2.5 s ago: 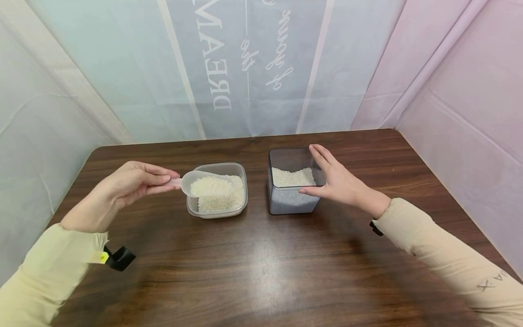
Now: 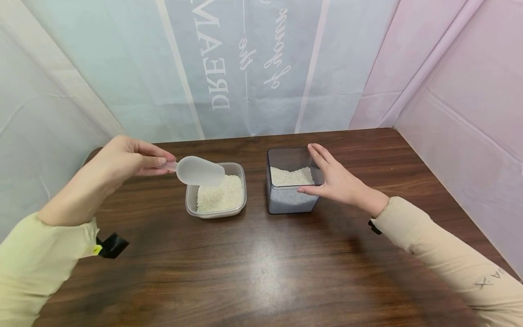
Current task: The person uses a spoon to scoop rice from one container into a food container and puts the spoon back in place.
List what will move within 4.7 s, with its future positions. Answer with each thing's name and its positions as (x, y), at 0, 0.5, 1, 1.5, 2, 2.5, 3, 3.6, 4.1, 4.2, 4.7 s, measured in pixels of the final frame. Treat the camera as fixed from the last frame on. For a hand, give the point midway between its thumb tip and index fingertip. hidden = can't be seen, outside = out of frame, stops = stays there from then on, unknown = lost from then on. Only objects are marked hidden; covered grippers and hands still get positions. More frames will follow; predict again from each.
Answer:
translucent plastic scoop: (199, 171) (211, 159) (230, 149) (245, 147) (262, 149) (270, 151) (275, 157) (283, 161) (283, 166) (283, 167) (286, 172)
left hand: (170, 160) (182, 149) (202, 141) (219, 137) (238, 140) (255, 142) (265, 147) (278, 150) (280, 154) (280, 155) (285, 162)

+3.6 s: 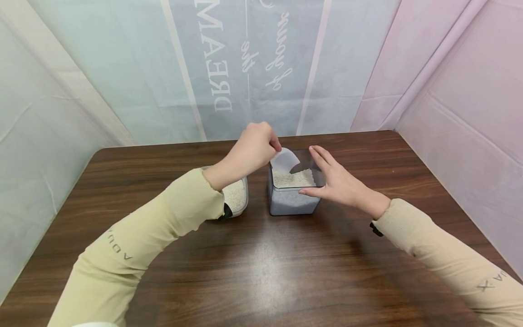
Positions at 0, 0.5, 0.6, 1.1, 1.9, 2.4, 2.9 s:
translucent plastic scoop: (284, 161) (284, 165) (284, 166) (287, 172) (291, 179) (297, 180) hidden
left hand: (279, 149) (281, 154) (281, 155) (286, 162) (290, 171) (295, 173) unknown

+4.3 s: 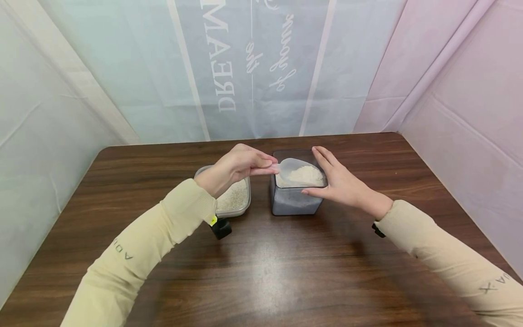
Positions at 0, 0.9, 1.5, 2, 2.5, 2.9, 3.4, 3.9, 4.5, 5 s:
translucent plastic scoop: (298, 171) (293, 163) (285, 164) (273, 166) (262, 167) (251, 167) (237, 171) (225, 173) (209, 177) (196, 179)
left hand: (278, 162) (267, 155) (256, 156) (242, 160) (230, 162) (219, 164) (206, 168) (192, 174) (176, 178) (163, 181)

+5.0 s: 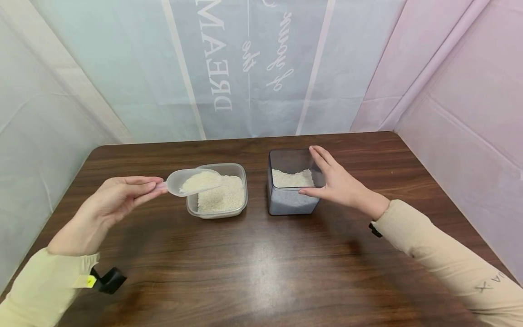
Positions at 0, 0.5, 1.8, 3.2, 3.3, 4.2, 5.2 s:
translucent plastic scoop: (192, 182) (183, 184) (177, 189) (201, 166) (206, 165) (240, 149) (271, 156)
left hand: (158, 184) (149, 186) (146, 188) (173, 166) (176, 163) (213, 146) (247, 149)

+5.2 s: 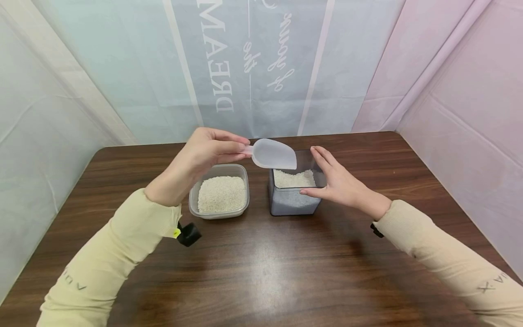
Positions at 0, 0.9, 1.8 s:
translucent plastic scoop: (272, 153) (288, 172) (286, 178)
left hand: (249, 147) (275, 161) (277, 168)

